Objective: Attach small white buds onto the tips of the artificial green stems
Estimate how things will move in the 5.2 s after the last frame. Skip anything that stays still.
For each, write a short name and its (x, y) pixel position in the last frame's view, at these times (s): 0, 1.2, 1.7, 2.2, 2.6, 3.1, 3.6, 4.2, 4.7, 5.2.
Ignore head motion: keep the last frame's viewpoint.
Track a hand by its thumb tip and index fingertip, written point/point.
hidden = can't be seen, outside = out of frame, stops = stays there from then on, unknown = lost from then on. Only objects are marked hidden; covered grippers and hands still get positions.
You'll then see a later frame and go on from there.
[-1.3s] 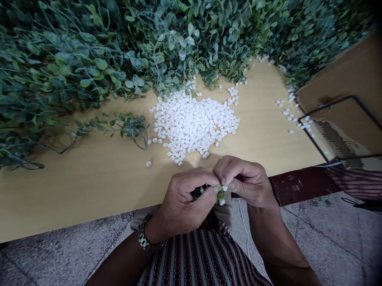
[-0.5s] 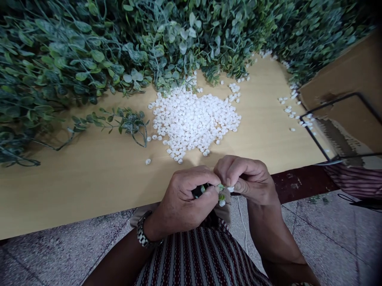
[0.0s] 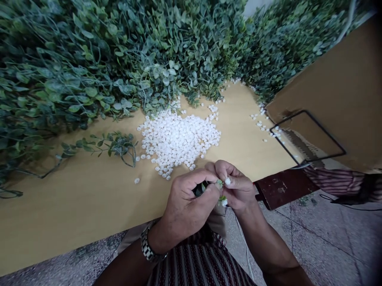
green artificial sprig: (214, 190) (210, 189) (205, 193) hidden hidden hidden hidden hidden hidden hidden
green artificial sprig: (121, 145) (121, 145) (121, 145) (121, 145) (121, 145) (137, 151) (137, 144) (57, 168) (124, 177) (163, 177)
small white bud: (227, 181) (216, 182) (209, 185) hidden hidden hidden hidden hidden hidden hidden
left hand: (215, 184)/(224, 194) (207, 183)/(213, 195) (205, 187)/(211, 199) unknown
right hand: (227, 181)/(227, 182) (218, 180)/(216, 183) (212, 187)/(212, 188) (201, 170)/(198, 169) (198, 171)/(197, 173) (201, 174)/(199, 172) (201, 174)/(200, 173) (145, 208)/(124, 200) (169, 159)/(158, 147) (196, 177)/(189, 170)

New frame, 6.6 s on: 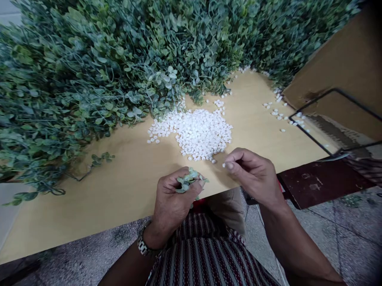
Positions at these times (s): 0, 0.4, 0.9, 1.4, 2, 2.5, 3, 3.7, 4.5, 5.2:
green artificial sprig: (190, 180) (201, 187) (202, 189) (202, 189) (202, 187) (201, 189) (201, 188) (202, 180) (207, 186) (209, 191)
small white bud: (224, 165) (224, 186) (224, 188) (222, 188) (222, 186) (219, 188) (215, 186) (222, 182) (224, 191) (223, 201)
small white bud: hidden hidden hidden hidden hidden hidden hidden hidden (225, 175) (224, 185)
left hand: (203, 182)/(202, 188) (213, 189)/(213, 199) (212, 189)/(204, 205) (211, 189)/(200, 203) (213, 187)/(199, 202) (209, 190)/(198, 203) (209, 186)/(195, 201) (207, 176)/(201, 185) (212, 182)/(211, 197) (213, 190)/(208, 205)
right hand: (225, 165)/(224, 167) (223, 184)/(223, 186) (225, 185)/(225, 187) (223, 184)/(222, 187) (222, 181)/(222, 184) (219, 183)/(219, 187) (216, 182)/(218, 185) (233, 181)/(225, 178) (226, 173)/(225, 175) (225, 181)/(223, 184)

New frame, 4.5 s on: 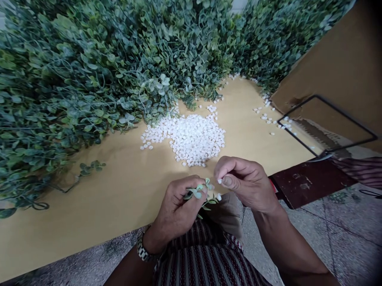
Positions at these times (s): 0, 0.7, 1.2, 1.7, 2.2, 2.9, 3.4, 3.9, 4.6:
green artificial sprig: (202, 193) (205, 198) (202, 198) (198, 195) (201, 197) (201, 200) (204, 203) stops
small white bud: (219, 197) (218, 208) (218, 207) (211, 203) (213, 206) (212, 213) (216, 213) (223, 214) (227, 222)
small white bud: (220, 181) (219, 191) (218, 192) (219, 190) (218, 193) (216, 199) (216, 196) (216, 193) (216, 189)
left hand: (207, 189)/(206, 204) (208, 196)/(204, 213) (208, 198)/(201, 213) (207, 193)/(215, 201) (210, 197)/(218, 205) (210, 198)/(212, 212) (209, 199)/(211, 213) (211, 195)/(214, 210) (215, 195)/(213, 195)
right hand: (220, 179)/(219, 181) (220, 187)/(218, 191) (218, 189)/(216, 192) (220, 187)/(219, 189) (218, 191)/(217, 193) (216, 195)/(214, 198) (216, 193)/(215, 196) (217, 191)/(217, 187) (231, 174)/(223, 173)

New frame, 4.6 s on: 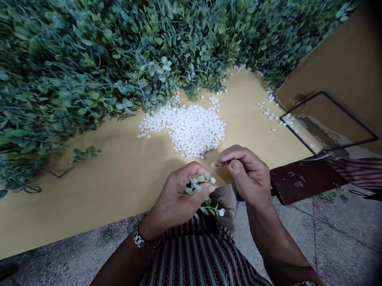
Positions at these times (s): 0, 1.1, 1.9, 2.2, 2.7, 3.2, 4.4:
small white bud: (221, 212) (212, 206) (215, 210) (218, 205) (217, 205) stops
small white bud: (213, 180) (205, 175) hidden hidden hidden hidden hidden
small white bud: hidden hidden (216, 177) (219, 179) (218, 182) (216, 182) (209, 183)
left hand: (211, 186)/(210, 187) (195, 178)/(198, 179) (203, 180)/(204, 185) (208, 183)/(211, 189) (207, 184)/(212, 194) (204, 184)/(208, 196) (205, 183)/(209, 196)
right hand: (230, 165)/(221, 165) (206, 156)/(204, 158) (216, 173)/(215, 178) (218, 175)/(217, 181) (218, 179)/(216, 183) (217, 178)/(213, 182) (211, 181)/(212, 185)

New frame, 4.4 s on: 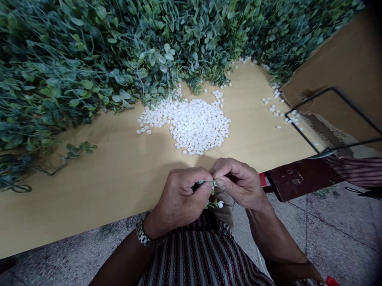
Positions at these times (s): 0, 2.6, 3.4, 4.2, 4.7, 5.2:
green artificial sprig: hidden outside (28, 218) (171, 177) (170, 170) (189, 167)
left hand: (209, 182)/(213, 195) outside (47, 217)/(44, 216) (185, 183)/(181, 173) (187, 168)/(182, 166) (207, 167)/(204, 164)

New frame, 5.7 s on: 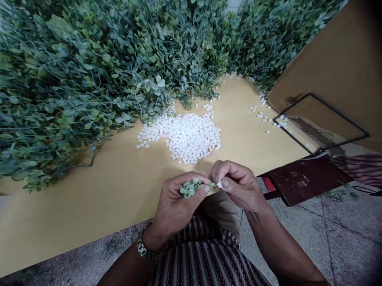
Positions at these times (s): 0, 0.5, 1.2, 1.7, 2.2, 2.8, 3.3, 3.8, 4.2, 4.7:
green artificial sprig: (193, 188) (196, 192) (199, 198) (199, 198) (200, 196) (201, 191) (197, 190) (192, 183) (195, 184) (203, 192)
small white bud: (220, 185) (219, 190) (213, 190) (213, 190) (211, 189) hidden hidden (215, 192) (218, 195) (220, 200)
small white bud: hidden hidden hidden hidden hidden hidden hidden hidden (224, 163) (219, 185)
left hand: (211, 186)/(214, 188) (211, 191)/(216, 192) (206, 194)/(212, 196) (206, 193)/(213, 192) (205, 192)/(212, 193) (209, 190)/(204, 194) (200, 187)/(203, 192) (196, 180)/(197, 183) (201, 181)/(202, 183) (210, 190)/(212, 191)
right hand: (219, 182)/(219, 184) (220, 188)/(219, 190) (215, 188)/(214, 191) (214, 187)/(214, 191) (213, 187)/(213, 190) (209, 184)/(206, 186) (217, 179)/(212, 181) (224, 145)/(218, 145) (224, 163)/(220, 162) (221, 185)/(221, 183)

